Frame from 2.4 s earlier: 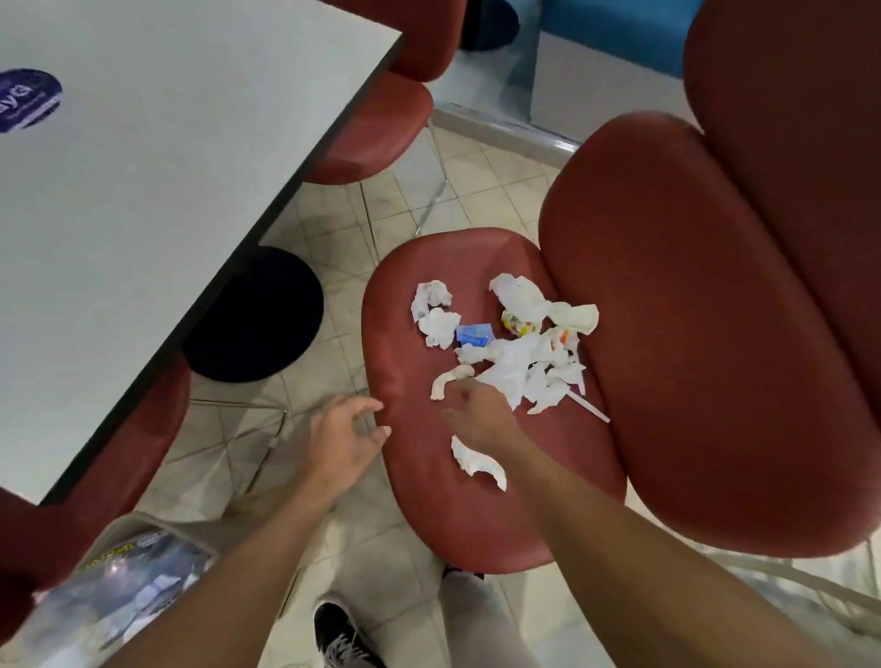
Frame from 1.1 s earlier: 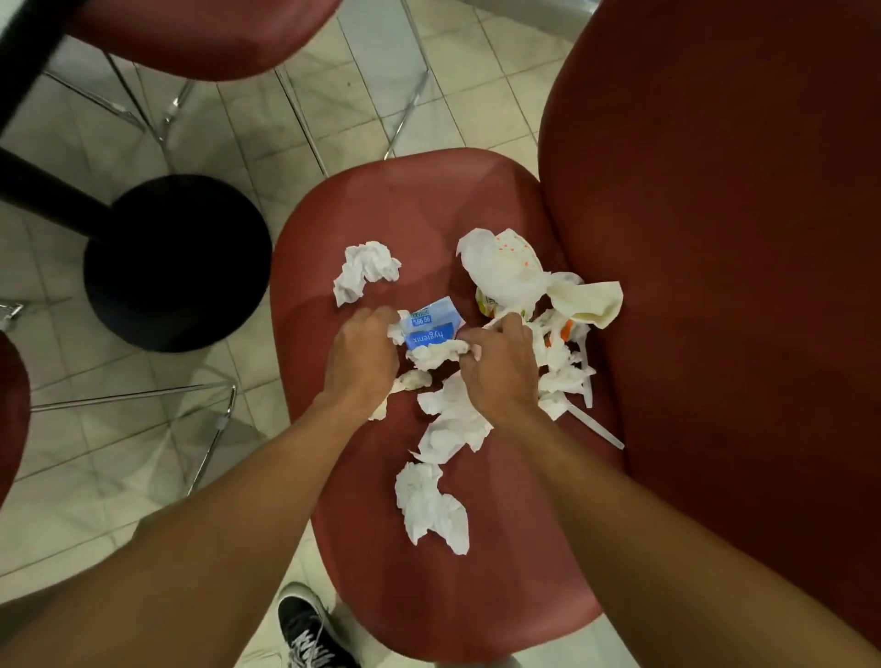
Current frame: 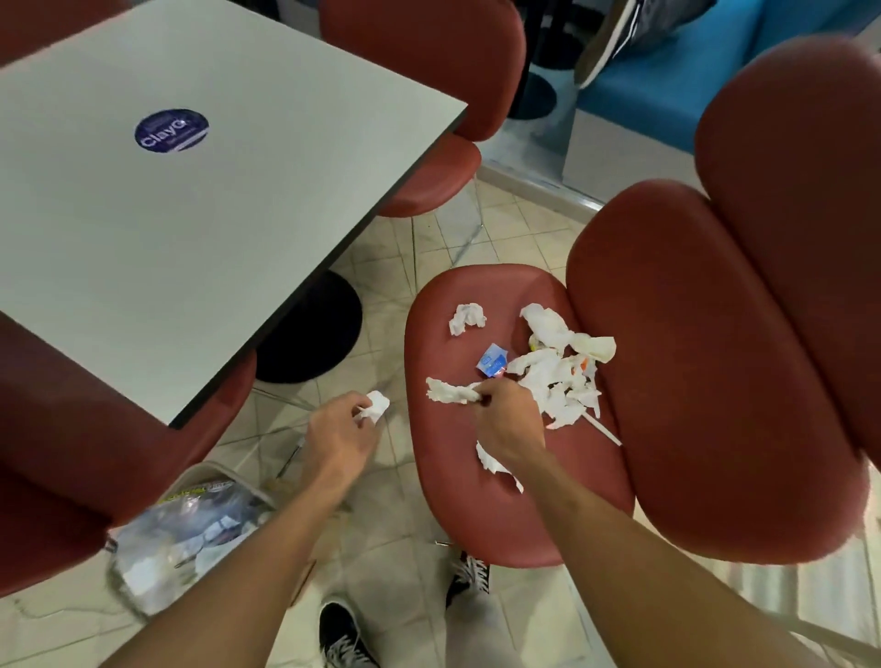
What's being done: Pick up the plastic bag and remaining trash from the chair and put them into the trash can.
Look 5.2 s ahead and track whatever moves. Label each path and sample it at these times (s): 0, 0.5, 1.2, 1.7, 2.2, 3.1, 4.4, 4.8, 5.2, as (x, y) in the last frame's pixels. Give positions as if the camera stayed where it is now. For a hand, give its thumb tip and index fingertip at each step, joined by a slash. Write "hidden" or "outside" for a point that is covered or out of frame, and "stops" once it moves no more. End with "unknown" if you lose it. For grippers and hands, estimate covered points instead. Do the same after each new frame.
small crumpled white tissue: (373, 405) (176, 510) (145, 573) hidden hidden hidden hidden hidden hidden
twisted white tissue: (452, 393) (300, 456) (249, 508) (243, 502) stops
long crumpled white tissue: (496, 466) (496, 466) (496, 466) (496, 466) (496, 466) (507, 463) (456, 422) (323, 458) (169, 520)
wide crumpled white napkin: (516, 408) (516, 408) (516, 408) (516, 408) (516, 408) (512, 404) (517, 407) (403, 446) (260, 489)
left hand: (363, 415)/(370, 399) (178, 529)/(178, 505) (153, 595)/(146, 599) (215, 521)/(177, 517) (381, 437)/(354, 427) (521, 464)/(509, 431) (437, 429)/(451, 416) (293, 477)/(302, 460) (133, 554)/(125, 540)
right hand: (476, 401)/(465, 402) (321, 463)/(320, 474) (257, 547)/(259, 538) (316, 495)/(318, 479) (453, 432)/(453, 433) (523, 397)/(526, 378) (534, 403)/(524, 398) (427, 452)/(409, 443) (281, 485)/(262, 471)

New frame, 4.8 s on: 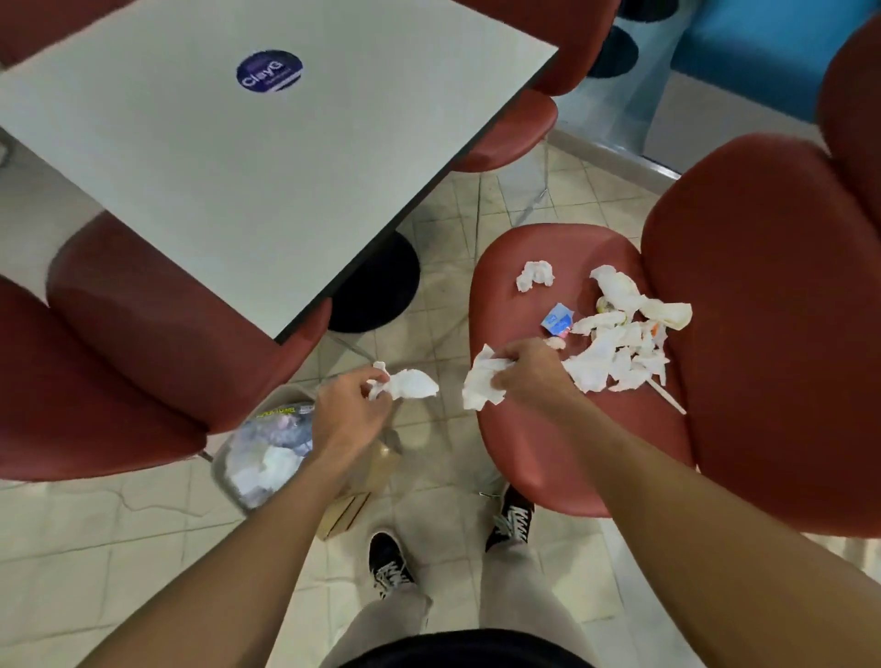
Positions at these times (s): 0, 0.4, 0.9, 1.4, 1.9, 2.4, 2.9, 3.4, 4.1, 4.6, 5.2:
long crumpled white tissue: (405, 384) (270, 423) (273, 470) (295, 480) hidden hidden hidden hidden hidden hidden hidden
wide crumpled white napkin: (483, 379) (349, 404) (303, 456) (310, 475) hidden hidden hidden hidden hidden hidden hidden
white napkin strip: (589, 366) (589, 366) (589, 366) (589, 366) (589, 366) (589, 366) (589, 366) (594, 372) (595, 323) (545, 336) (366, 397)
narrow crumpled white tissue: hidden hidden hidden hidden (620, 370) (620, 370) (620, 370) (620, 361) (630, 344) (598, 361) (421, 403)
left hand: (383, 395)/(390, 381) (246, 444)/(240, 432) (256, 482)/(256, 474) (286, 491)/(281, 480) (344, 432)/(329, 438) (491, 359)/(466, 342) (593, 353)/(586, 336) (594, 371)/(605, 353) (601, 344)/(602, 333) (551, 359)/(551, 348) (363, 418)/(363, 410)
right hand: (506, 385)/(490, 375) (372, 401)/(353, 388) (305, 466)/(309, 437) (320, 474)/(313, 458) (399, 401)/(387, 395) (521, 363)/(533, 343) (628, 371)/(636, 352) (620, 368)/(623, 349) (639, 349)/(634, 345) (609, 352)/(603, 351) (427, 389)/(422, 390)

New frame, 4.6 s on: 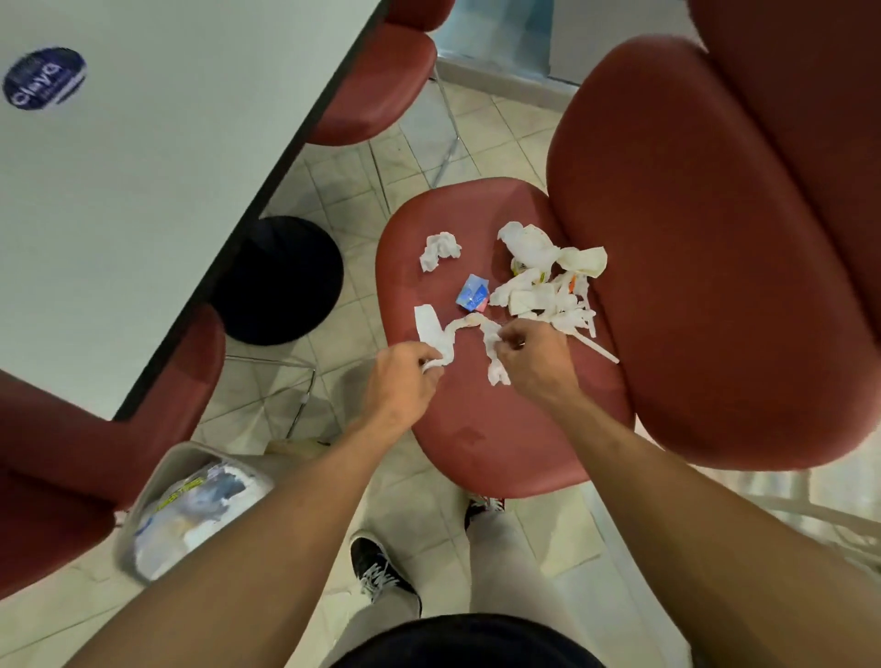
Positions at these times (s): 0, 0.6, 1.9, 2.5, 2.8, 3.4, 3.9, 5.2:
white napkin strip: (434, 335) (225, 469) (120, 549) (126, 546) stops
narrow crumpled white tissue: (493, 351) (292, 457) (181, 473) (190, 469) stops
left hand: (439, 365)/(439, 350) (223, 495)/(227, 482) (145, 553)/(141, 542) (102, 558)/(114, 542) (124, 532)/(133, 522) (313, 415)/(324, 404) (479, 348)/(486, 332) (480, 348)/(484, 335)
right hand: (501, 341)/(496, 339) (287, 445)/(285, 446) (176, 500)/(180, 473) (174, 502)/(174, 474) (200, 499)/(198, 461) (402, 410)/(401, 409) (536, 354)/(531, 341) (531, 336)/(519, 318)

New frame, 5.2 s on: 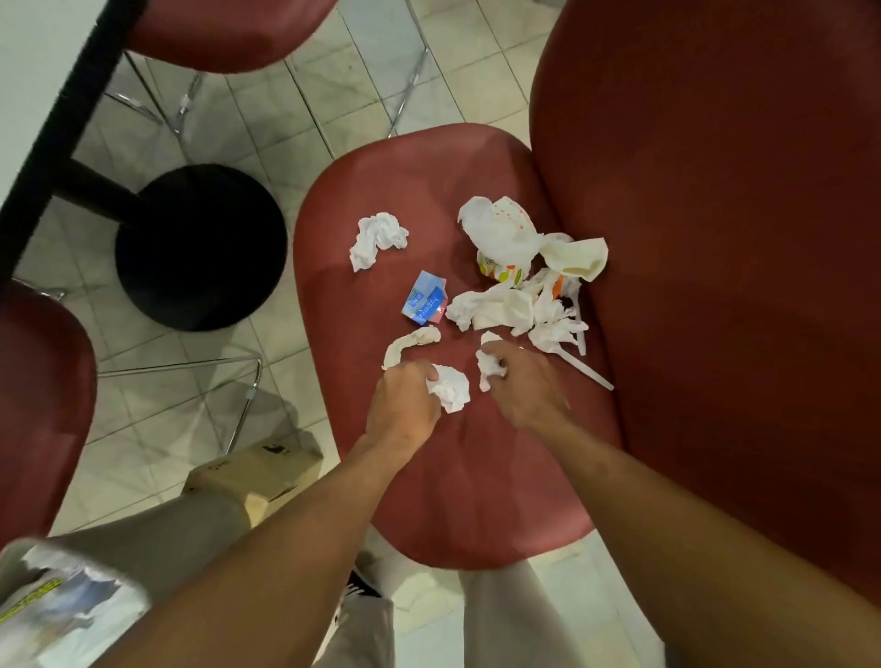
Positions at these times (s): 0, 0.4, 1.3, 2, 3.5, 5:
white tissue wad: (449, 387) (350, 448) outside (61, 662) hidden hidden
small white tissue scrap: (490, 358) (426, 412) (69, 648) (99, 607) hidden hidden
ragged white tissue: (468, 309) (468, 309) (468, 309) (468, 309) (468, 309) (475, 338)
folded off-white paper piece: (507, 309) (507, 309) (507, 309) (507, 309) (507, 309) (507, 336)
left hand: (426, 393)/(434, 370) (322, 453)/(335, 436) outside outside/(61, 666) (252, 521)/(261, 487) (450, 339)/(461, 338)
right hand: (496, 376)/(482, 347) (425, 436)/(415, 393) outside/(49, 628) (96, 656)/(102, 616) (403, 503)/(401, 478) (519, 351)/(516, 310)

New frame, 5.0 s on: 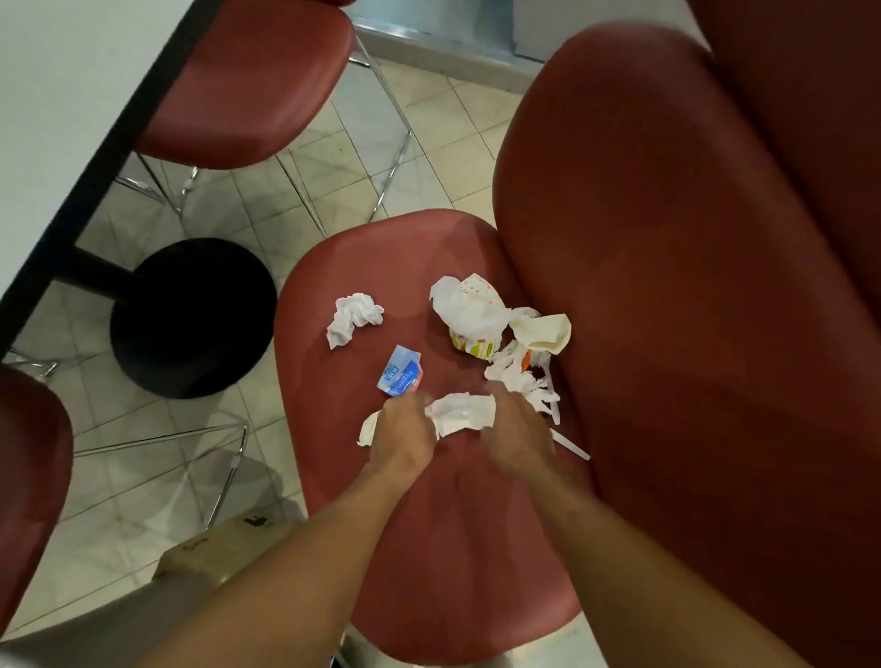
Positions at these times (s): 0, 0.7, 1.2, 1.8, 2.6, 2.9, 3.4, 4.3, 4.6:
ragged white tissue: (446, 413) (384, 464) (249, 588) outside outside hidden hidden hidden hidden
folded off-white paper piece: (476, 410) (445, 448) (336, 509) outside outside outside outside stops
left hand: (419, 417)/(430, 414) (357, 480)/(370, 478) (228, 620)/(232, 629) outside outside outside outside (253, 565)/(257, 523) (413, 454)/(417, 420)
right hand: (489, 426)/(486, 383) (457, 459)/(455, 426) (352, 533)/(354, 520) outside outside outside outside (355, 538)/(356, 499) (487, 453)/(489, 415)

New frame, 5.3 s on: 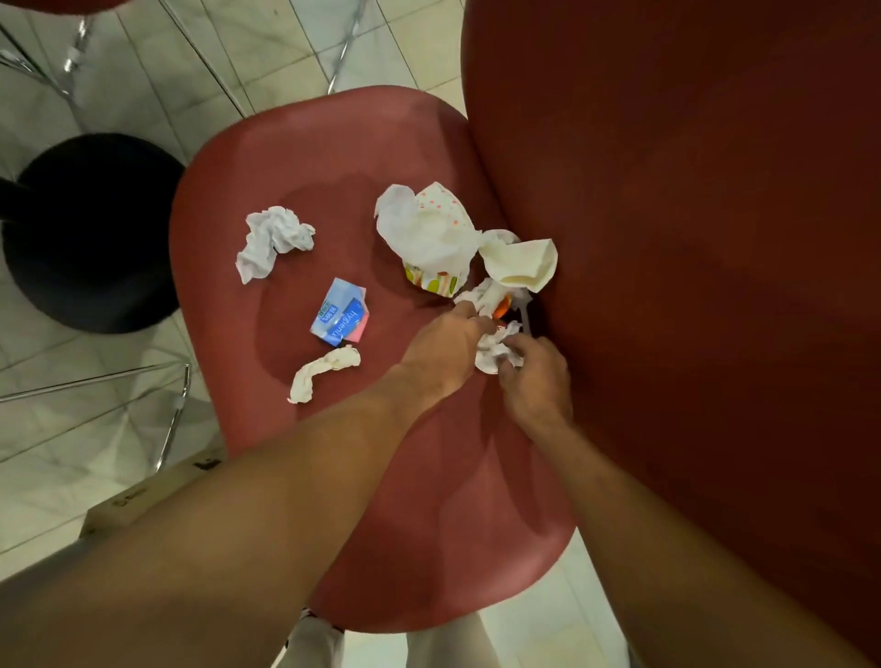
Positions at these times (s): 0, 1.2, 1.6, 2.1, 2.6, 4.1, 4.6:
small curled white tissue: (475, 303) (37, 612) outside outside outside hidden hidden
small crumpled white napkin: (497, 350) (166, 588) outside outside outside hidden hidden
left hand: (471, 349)/(491, 327) outside outside outside outside (261, 560)/(273, 507) (323, 406)/(346, 365)
right hand: (505, 357)/(503, 339) (164, 646)/(185, 610) outside outside outside (428, 484)/(435, 426) (457, 371)/(456, 340)

